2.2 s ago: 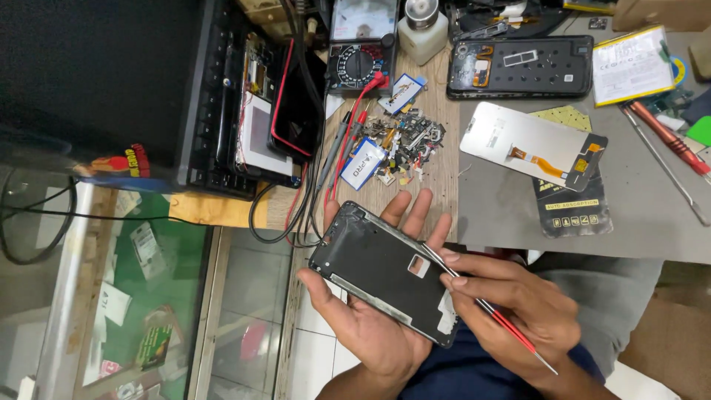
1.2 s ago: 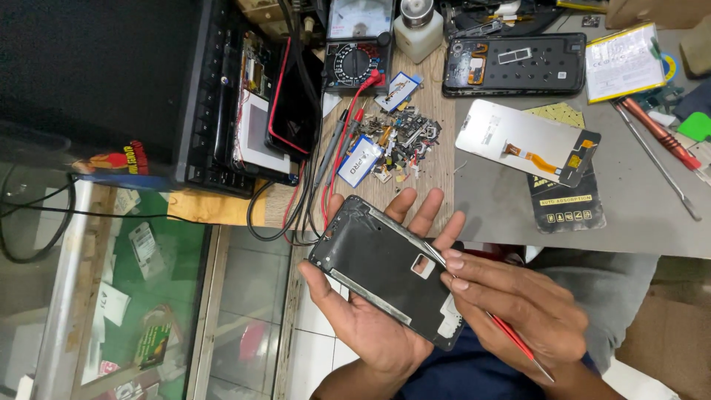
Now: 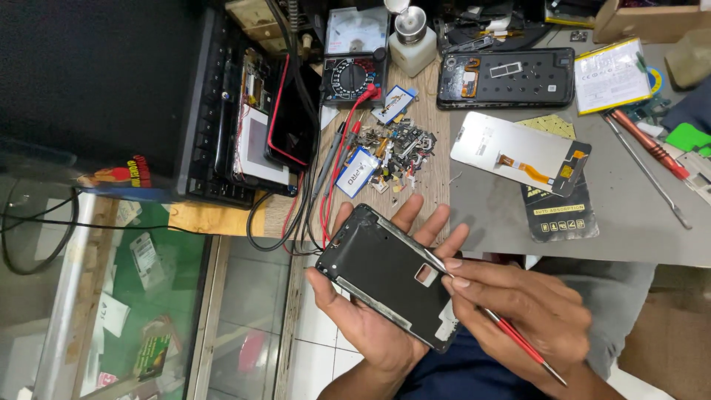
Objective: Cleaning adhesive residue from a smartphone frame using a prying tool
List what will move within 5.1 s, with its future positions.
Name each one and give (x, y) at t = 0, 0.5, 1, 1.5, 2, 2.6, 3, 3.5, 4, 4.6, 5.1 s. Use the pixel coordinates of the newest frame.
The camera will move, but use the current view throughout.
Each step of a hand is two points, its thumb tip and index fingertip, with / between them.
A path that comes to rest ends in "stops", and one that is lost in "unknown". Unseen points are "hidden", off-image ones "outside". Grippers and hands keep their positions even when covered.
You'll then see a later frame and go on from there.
black smartphone frame: (389, 277) (386, 275) (387, 279) (390, 279) (389, 279) (391, 285) (388, 281) (405, 283) (405, 279) (408, 277) (402, 276)
red-handled metal prying tool: (492, 314) (515, 297) (512, 300) (517, 305) (511, 297) (502, 300) (505, 298) (507, 296) (509, 293) (508, 291) (516, 297)
left hand: (315, 274)/(354, 206) (300, 273)/(378, 201) (301, 272)/(380, 200) (306, 287)/(340, 209) (305, 294)/(320, 208) (311, 304)/(329, 224) (311, 294)/(335, 222) (329, 292)/(353, 224) (331, 284)/(359, 221) (334, 284)/(360, 219) (321, 265)/(347, 204)
right hand: (445, 285)/(457, 286) (465, 275)/(489, 259) (457, 264)/(473, 261) (459, 265)/(474, 263) (456, 263)/(472, 263) (445, 270)/(458, 267) (449, 268)/(461, 265) (450, 263)/(461, 259) (454, 261)/(465, 257) (452, 260)/(463, 254) (464, 266)/(479, 257)

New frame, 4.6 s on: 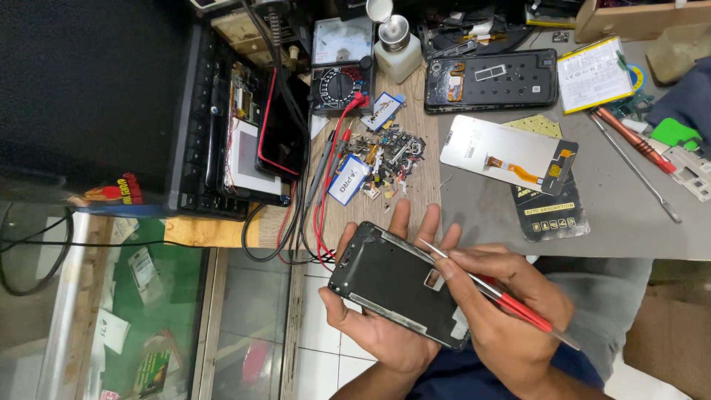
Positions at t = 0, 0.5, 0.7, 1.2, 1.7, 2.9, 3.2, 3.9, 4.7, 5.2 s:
black smartphone frame: (400, 284) (394, 283) (391, 283) (393, 287) (398, 282) (400, 279) (401, 282) (399, 282) (409, 279) (406, 270)
red-handled metal prying tool: (500, 294) (509, 300) (506, 300) (514, 303) (505, 293) (509, 289) (506, 294) (510, 296) (513, 289) (532, 288)
left hand: (326, 294)/(350, 228) (313, 276)/(337, 214) (312, 274)/(340, 212) (314, 285)/(342, 219) (323, 287)/(349, 220) (328, 289)/(351, 226) (327, 291)/(351, 228) (326, 295)/(346, 232) (334, 289)/(356, 225) (324, 273)/(354, 205)
right hand: (444, 265)/(454, 258) (456, 270)/(471, 260) (452, 275)/(468, 260) (458, 271)/(471, 265) (450, 262)/(460, 254) (454, 261)/(465, 256) (451, 264)/(462, 261) (451, 263)/(463, 263) (452, 259)/(465, 258) (466, 254)/(479, 254)

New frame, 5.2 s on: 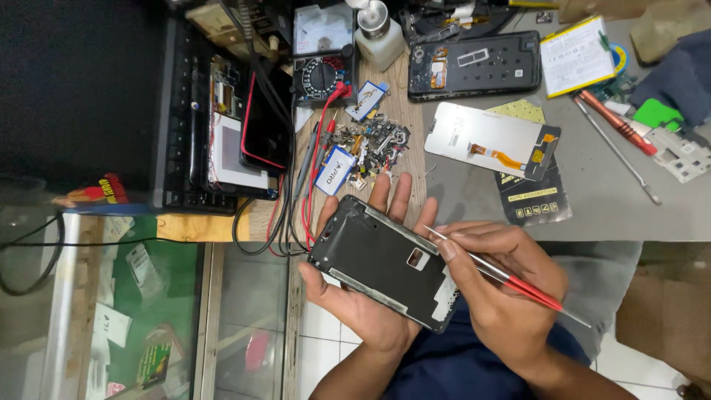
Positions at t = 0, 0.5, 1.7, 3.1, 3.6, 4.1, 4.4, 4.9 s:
black smartphone frame: (384, 263) (370, 244) (354, 172) (328, 154) (333, 154) (328, 161) (332, 159) (347, 162)
red-handled metal prying tool: (507, 277) (525, 237) (530, 149) (481, 134) (485, 133) (472, 137) (482, 139) (500, 149)
left hand: (304, 269)/(332, 200) (269, 252)/(296, 169) (255, 208)/(270, 112) (235, 178)/(254, 95) (239, 172)/(262, 93) (230, 182)/(251, 100) (235, 183)/(256, 102) (252, 169)/(281, 96)
right hand: (444, 245)/(456, 245) (443, 203)/(458, 200) (448, 123)/(457, 124) (405, 115)/(416, 114) (409, 112)/(421, 116) (395, 122)/(409, 119) (401, 125)/(413, 120) (422, 129)/(436, 127)

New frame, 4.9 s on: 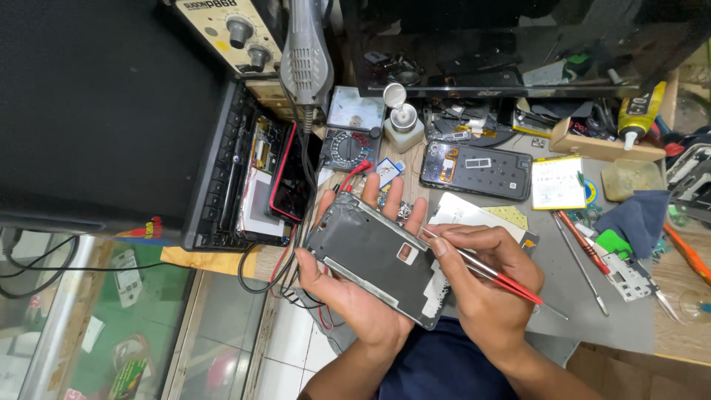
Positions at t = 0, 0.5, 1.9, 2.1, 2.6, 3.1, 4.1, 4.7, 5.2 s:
black smartphone frame: (377, 260) (380, 258) (384, 264) (383, 263) (384, 265) (385, 266) (389, 267) (381, 269) (362, 278)
red-handled metal prying tool: (494, 274) (497, 276) (495, 280) (498, 279) (500, 280) (497, 283) (487, 244) (505, 251) (504, 256)
left hand: (301, 253)/(332, 195) (305, 238)/(342, 182) (306, 245)/(345, 186) (304, 239)/(344, 186) (301, 237)/(344, 185) (302, 238)/(345, 186) (308, 245)/(348, 185) (305, 228)/(352, 191) (294, 235)/(339, 204)
right hand: (437, 241)/(449, 243) (444, 253)/(453, 245) (441, 257)/(450, 247) (445, 257)/(451, 248) (448, 257)/(452, 247) (446, 258)/(450, 252) (463, 230)/(456, 236) (469, 236)/(468, 228) (465, 241)/(466, 239)

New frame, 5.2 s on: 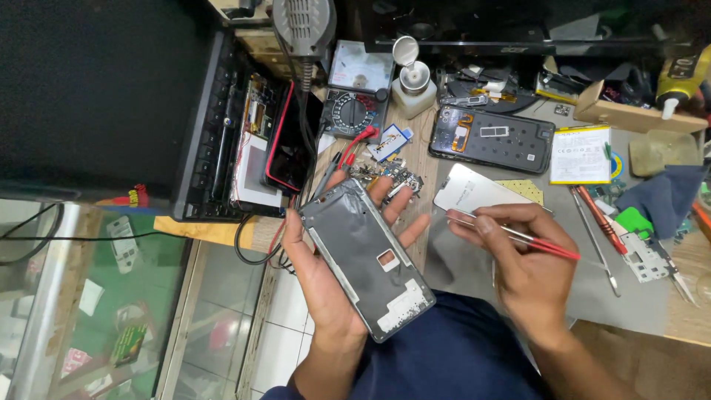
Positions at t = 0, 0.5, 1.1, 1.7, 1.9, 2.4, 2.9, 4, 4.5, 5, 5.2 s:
black smartphone frame: (367, 259) (365, 260) (381, 268) (386, 273) (389, 272) (393, 274) (395, 274) (398, 277) (403, 283) stops
red-handled metal prying tool: (522, 238) (492, 294) (486, 288) (480, 298) (477, 299) (475, 301) (477, 304) (480, 306) (483, 305) (484, 308) (487, 316)
left hand: (293, 212)/(343, 178) (292, 221)/(336, 183) (304, 237)/(343, 200) (304, 244)/(349, 200) (309, 246)/(351, 200) (315, 251)/(353, 203) (316, 247)/(355, 201) (320, 239)/(364, 198) (328, 246)/(374, 205) (332, 251)/(378, 207) (325, 237)/(373, 205)
right hand: (480, 220)/(481, 218) (455, 271)/(464, 260) (441, 272)/(449, 267) (437, 283)/(442, 281) (435, 282)/(440, 276) (431, 278)/(439, 273) (432, 278)/(443, 275) (431, 279)/(443, 275) (435, 278)/(442, 273) (435, 277)/(443, 273) (436, 285)/(449, 281)

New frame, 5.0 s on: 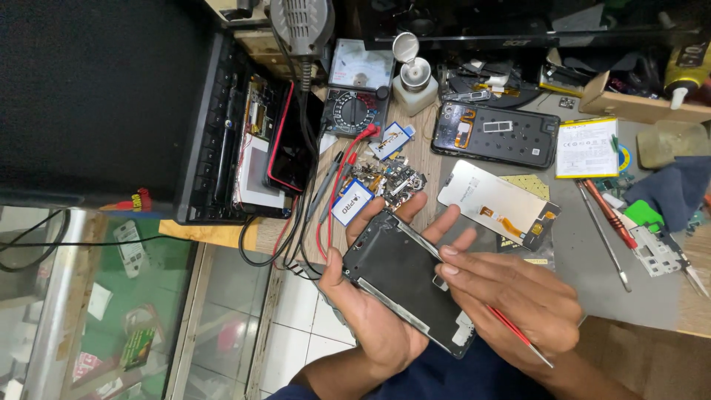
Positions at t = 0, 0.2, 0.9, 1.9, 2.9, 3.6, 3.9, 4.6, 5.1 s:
red-handled metal prying tool: (488, 306) (490, 314) (490, 309) (492, 306) (512, 296) (511, 294) (509, 297) (511, 296) (516, 297)
left hand: (332, 250)/(378, 205) (325, 236)/(373, 203) (330, 251)/(377, 206) (338, 247)/(384, 205) (334, 239)/(384, 197) (338, 243)/(388, 203) (336, 239)/(386, 200) (335, 241)/(386, 202) (342, 245)/(393, 204)
right hand: (437, 275)/(445, 271) (438, 283)/(452, 278) (440, 275)/(448, 273) (445, 272)/(450, 272) (458, 259)/(477, 259) stops

